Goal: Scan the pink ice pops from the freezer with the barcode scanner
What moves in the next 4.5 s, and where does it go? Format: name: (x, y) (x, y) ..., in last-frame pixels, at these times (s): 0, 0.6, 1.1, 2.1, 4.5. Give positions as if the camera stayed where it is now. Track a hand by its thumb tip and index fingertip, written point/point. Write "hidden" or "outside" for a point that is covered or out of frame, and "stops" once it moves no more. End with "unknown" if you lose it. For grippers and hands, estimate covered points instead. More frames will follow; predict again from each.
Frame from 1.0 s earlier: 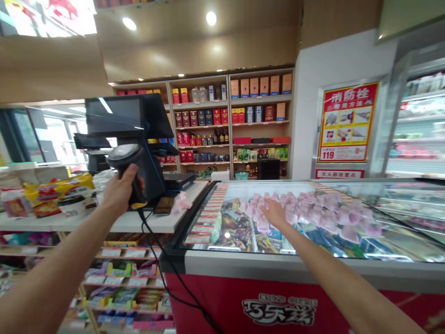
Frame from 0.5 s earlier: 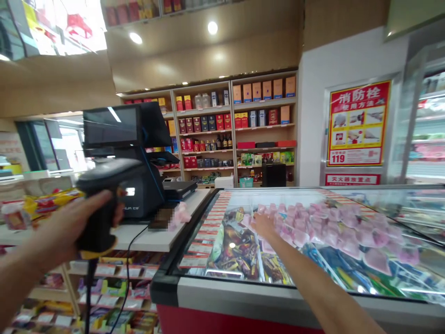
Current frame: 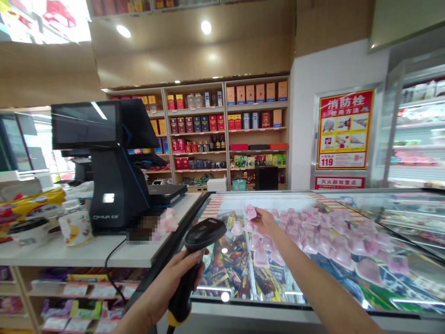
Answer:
black and yellow barcode scanner: (195, 258) (173, 265) (190, 245) (198, 261) (140, 264)
pink ice pop cup: (250, 212) (229, 220) hidden hidden hidden
pink ice pop cup: hidden (236, 229) (236, 229) (240, 216) (177, 214)
left hand: (200, 252)/(203, 261) (186, 256)/(182, 273) (199, 237)/(199, 249) (206, 255)/(207, 266) (142, 263)/(143, 276)
right hand: (254, 209)/(253, 210) (232, 213)/(230, 214) (212, 225)/(211, 223) (244, 213)/(240, 213) (178, 217)/(179, 211)

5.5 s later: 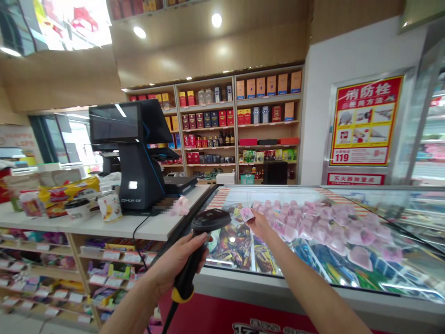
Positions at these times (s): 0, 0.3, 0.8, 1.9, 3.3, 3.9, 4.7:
black and yellow barcode scanner: (200, 243) (207, 242) (182, 242) (207, 246) (200, 234) (213, 238) (218, 218)
pink ice pop cup: (247, 213) (247, 212) (225, 218) hidden hidden hidden hidden
pink ice pop cup: hidden hidden hidden hidden hidden (249, 207) (232, 219)
left hand: (206, 234)/(208, 244) (214, 233)/(213, 245) (189, 235)/(189, 246) (214, 236)/(214, 245) (205, 224)/(209, 232) (219, 228)/(220, 238) (224, 211)/(226, 218)
right hand: (249, 208)/(245, 209) (251, 208)/(245, 206) (227, 219)/(226, 212) (258, 206)/(258, 206) (251, 213)/(249, 213) (254, 207)/(253, 206) (238, 218)/(235, 213)

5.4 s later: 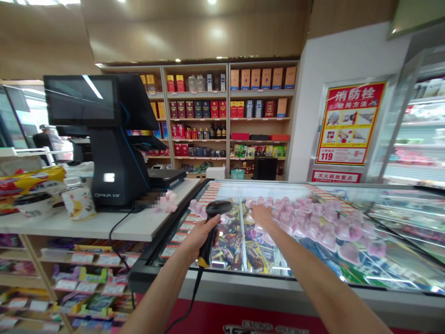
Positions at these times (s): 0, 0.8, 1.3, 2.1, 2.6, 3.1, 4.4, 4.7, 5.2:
black and yellow barcode scanner: (212, 225) (209, 234) (192, 233) (200, 235) (197, 246) (192, 244) (207, 246) (198, 255) (193, 251)
pink ice pop cup: hidden (244, 204) (230, 213) hidden hidden hidden hidden hidden hidden
pink ice pop cup: hidden hidden hidden hidden hidden hidden (266, 232) (258, 212) (252, 213)
left hand: (220, 215)/(222, 224) (215, 224)/(217, 233) (200, 222)/(202, 231) (207, 225)/(209, 233) (205, 233)/(208, 242) (200, 233)/(202, 242) (214, 233)/(214, 242) (207, 244)/(207, 255) (201, 241)/(202, 251)
right hand: (253, 213)/(252, 212) (250, 202)/(249, 200) (230, 214)/(228, 210) (256, 224)/(255, 223) (260, 209)/(261, 206) unknown

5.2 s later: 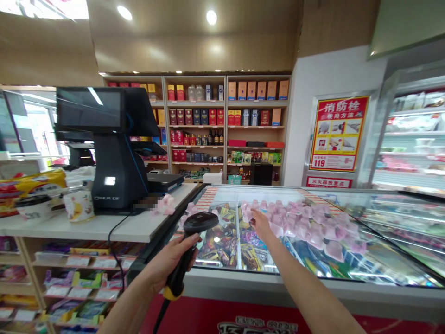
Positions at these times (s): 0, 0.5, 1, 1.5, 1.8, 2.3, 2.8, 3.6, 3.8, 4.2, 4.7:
black and yellow barcode scanner: (191, 245) (175, 243) (191, 241) (199, 244) (199, 247) (179, 243) (190, 242) (197, 244) (198, 243) (198, 243) (178, 239)
pink ice pop cup: (247, 215) (216, 225) hidden hidden hidden hidden hidden hidden hidden hidden hidden
pink ice pop cup: hidden hidden hidden (246, 213) (244, 215) (225, 220) hidden hidden hidden hidden hidden
pink ice pop cup: hidden hidden hidden hidden hidden hidden hidden (257, 215) (253, 215) (246, 211) (227, 218)
left hand: (198, 235)/(199, 246) (185, 233)/(186, 241) (198, 232)/(201, 239) (207, 234)/(206, 245) (207, 236)/(205, 247) (187, 233)/(189, 243) (197, 233)/(198, 242) (204, 234)/(204, 243) (206, 234)/(205, 244) (206, 235)/(204, 247) (186, 230)/(188, 238)
right hand: (252, 212)/(250, 209) (217, 221)/(217, 215) (254, 221)/(255, 213) (252, 221)/(249, 210) (249, 222)/(246, 212) (229, 222)/(225, 214) (230, 218)/(229, 210) (259, 220)/(259, 221) (255, 210)/(254, 216) (250, 212)/(250, 216) (228, 222)/(224, 222)

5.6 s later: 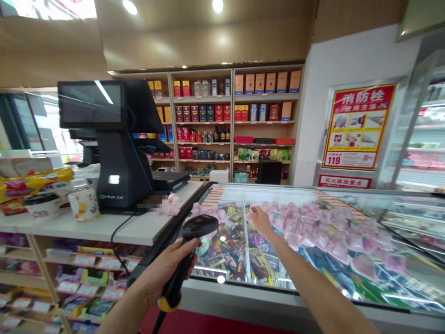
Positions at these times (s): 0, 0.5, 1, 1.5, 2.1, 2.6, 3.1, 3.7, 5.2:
black and yellow barcode scanner: (189, 250) (203, 261) (174, 259) (176, 251) (212, 250) (211, 255) (198, 243) (184, 236) (210, 263)
pink ice pop cup: (251, 216) (258, 212) (233, 226) hidden hidden hidden hidden hidden hidden
pink ice pop cup: hidden hidden hidden hidden (259, 208) (258, 213) (243, 212) (228, 211) hidden
left hand: (197, 240)/(200, 250) (214, 249)/(211, 261) (184, 246)/(186, 255) (186, 239)/(188, 248) (220, 238)/(221, 248) (221, 242)/(222, 252) (207, 231)/(209, 242) (194, 226)/(194, 236) (221, 249)/(217, 262)
right hand: (253, 214)/(249, 211) (263, 207)/(258, 208) (235, 226)/(233, 217) (240, 218)/(238, 209) (265, 207)/(264, 203) (265, 213)/(265, 208) unknown

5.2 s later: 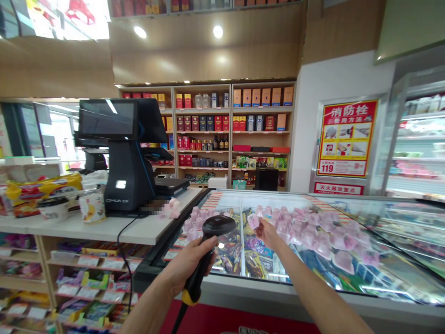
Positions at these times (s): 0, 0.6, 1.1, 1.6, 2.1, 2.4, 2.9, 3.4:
black and yellow barcode scanner: (208, 249) (177, 252) (194, 257) (215, 258) (222, 253) (217, 251) (183, 252) (197, 244)
pink ice pop cup: (254, 221) (216, 234) hidden hidden hidden hidden hidden hidden
pink ice pop cup: hidden hidden (269, 228) (273, 239) (266, 225) (258, 225) (225, 231) (225, 230)
left hand: (217, 237)/(214, 249) (186, 240)/(186, 250) (204, 245)/(203, 256) (223, 245)/(221, 256) (232, 240)/(231, 251) (225, 239)/(223, 250) (190, 241)/(193, 251) (205, 234)/(207, 241)
right hand: (259, 218)/(255, 222) (216, 234)/(218, 229) (264, 229)/(265, 222) (274, 243)/(269, 229) (265, 229)/(265, 217) (258, 230)/(257, 217) (231, 236)/(226, 229) (263, 221)/(262, 215)

